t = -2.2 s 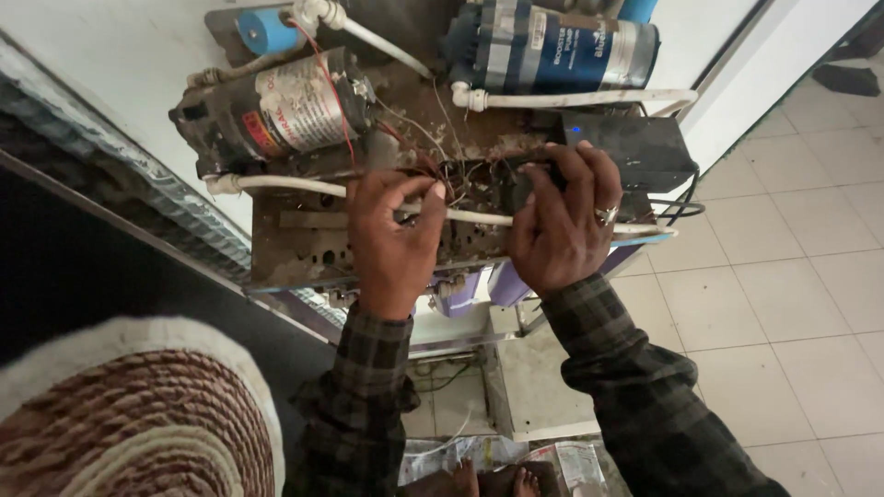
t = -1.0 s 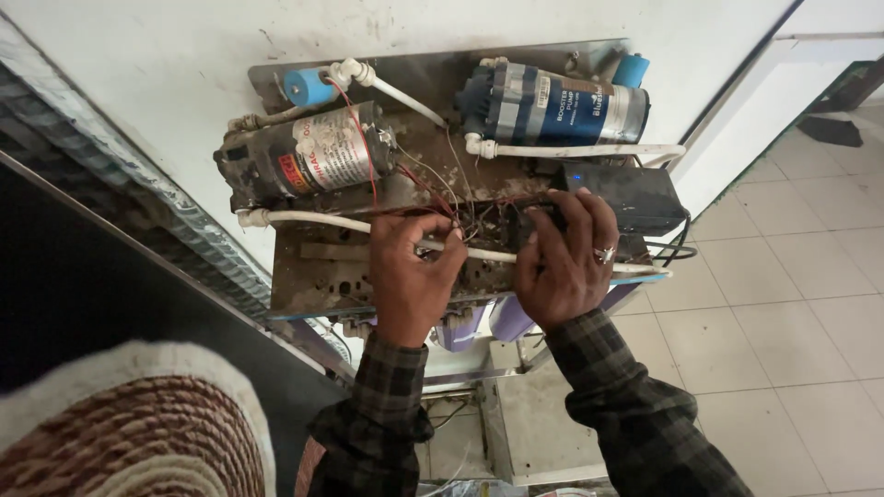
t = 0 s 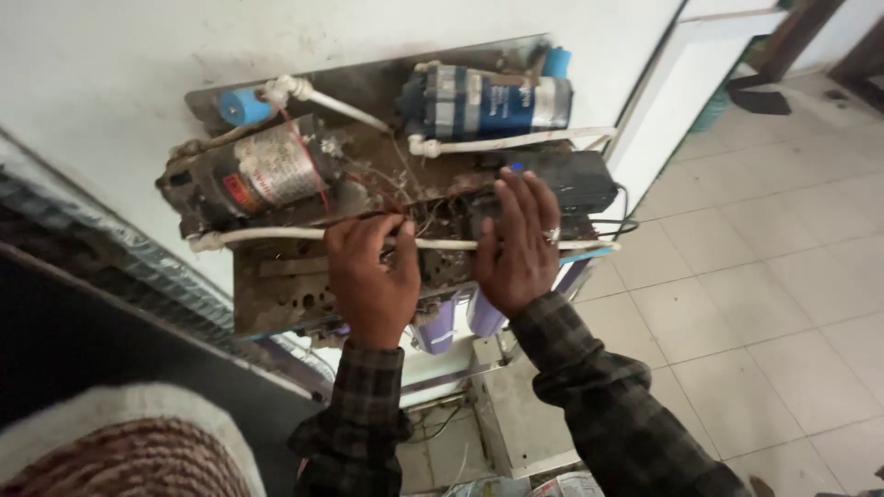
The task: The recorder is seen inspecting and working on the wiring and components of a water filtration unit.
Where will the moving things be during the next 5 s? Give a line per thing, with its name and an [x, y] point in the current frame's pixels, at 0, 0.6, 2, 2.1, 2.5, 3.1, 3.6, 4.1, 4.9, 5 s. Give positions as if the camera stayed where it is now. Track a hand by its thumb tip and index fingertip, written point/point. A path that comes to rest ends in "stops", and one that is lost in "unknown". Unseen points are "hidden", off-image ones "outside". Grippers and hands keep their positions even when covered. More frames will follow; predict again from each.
black power adapter with blue LED: [564, 179] [564, 179] [564, 179] [564, 179] [557, 190] [538, 178] [544, 182] [537, 182] stops
right hand: [492, 220]/[503, 181] [520, 397]/[530, 365] [501, 231]/[525, 203] [509, 234]/[534, 205] [578, 220]/[607, 149] [569, 187]/[602, 139] [574, 190]/[618, 179] [583, 239]/[604, 200] [582, 215]/[604, 189] [579, 210]/[599, 203]

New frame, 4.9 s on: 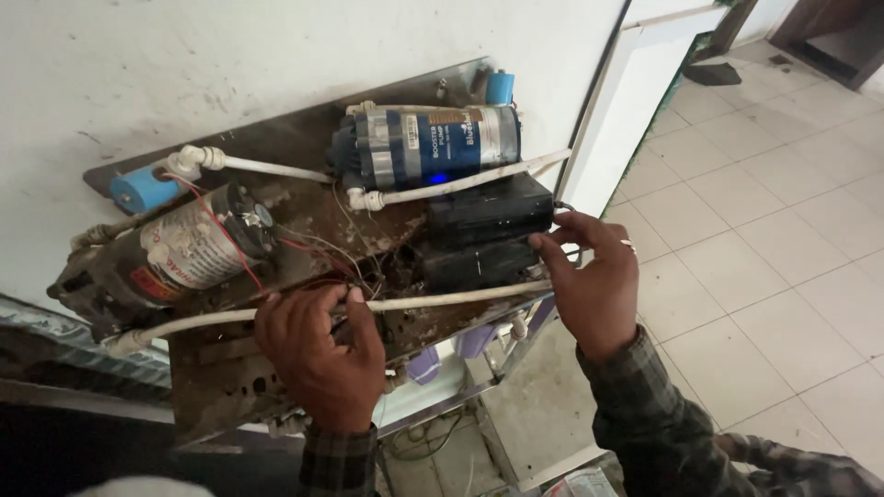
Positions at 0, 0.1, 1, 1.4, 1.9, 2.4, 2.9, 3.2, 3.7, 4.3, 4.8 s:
right hand: [539, 241]/[558, 211] [535, 236]/[555, 226] [520, 279]/[511, 227] [515, 274]/[516, 229] [527, 289]/[549, 250] [547, 298]/[545, 264] [668, 317]/[655, 306] [611, 378]/[567, 383] [612, 365]/[570, 369] [570, 401]/[559, 401] [471, 312]/[472, 291]

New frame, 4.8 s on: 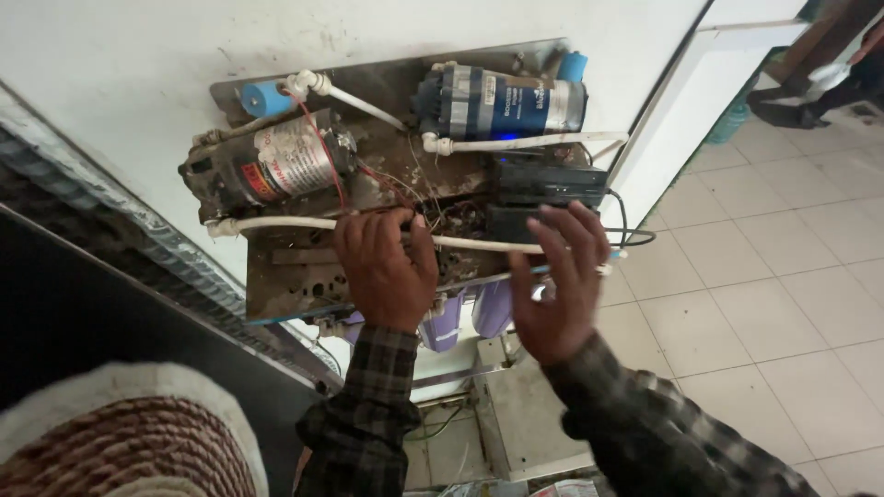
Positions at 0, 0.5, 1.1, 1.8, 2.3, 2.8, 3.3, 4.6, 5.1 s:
right hand: [517, 258]/[523, 235] [493, 276]/[520, 235] [493, 282]/[520, 242] [489, 310]/[528, 257] [524, 344]/[554, 285] [506, 239]/[511, 210] [513, 240]/[519, 205] [511, 252]/[516, 218] [515, 261]/[520, 223]

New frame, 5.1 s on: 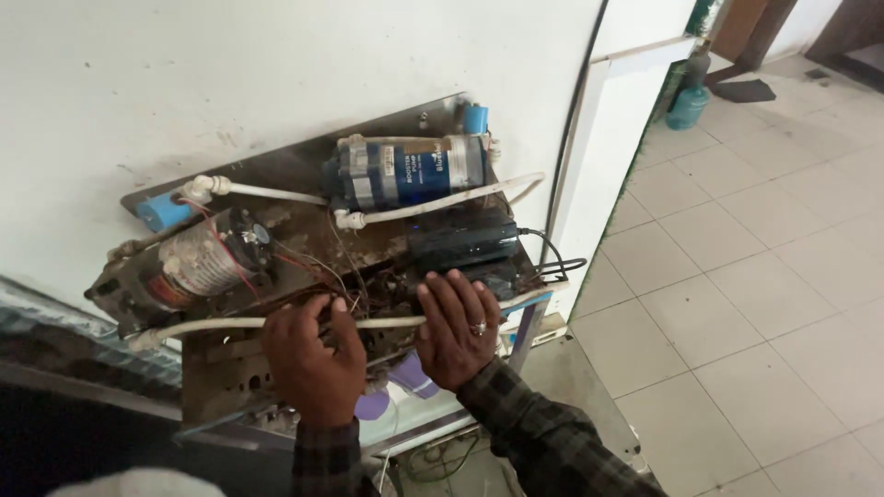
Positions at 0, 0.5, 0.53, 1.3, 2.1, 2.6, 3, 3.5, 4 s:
left hand: [341, 304]/[326, 301] [338, 302]/[324, 303] [336, 302]/[322, 302] [336, 302]/[323, 303] [339, 308]/[324, 304] [334, 326]/[319, 322] [333, 331]/[322, 325] [327, 330]/[319, 334] [326, 340]/[320, 334]
right hand: [430, 321]/[426, 285] [428, 319]/[419, 284] [428, 318]/[419, 284] [428, 319]/[420, 281] [436, 324]/[422, 287] [432, 331]/[421, 297] [426, 341]/[421, 305] stops

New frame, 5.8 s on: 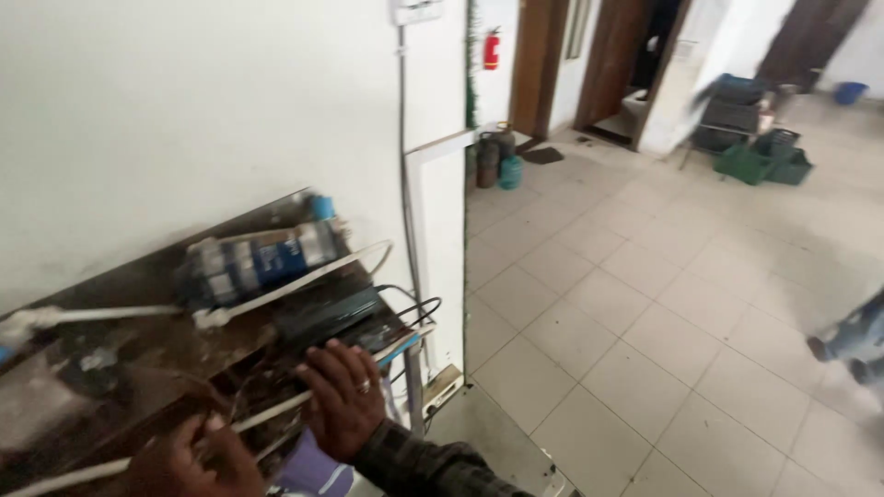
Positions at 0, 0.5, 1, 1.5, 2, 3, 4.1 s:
right hand: [317, 396]/[307, 366] [312, 378]/[307, 354] [314, 400]/[301, 372] [308, 411]/[291, 383] [310, 418]/[292, 386] [313, 422]/[293, 386] [285, 411]/[276, 359]

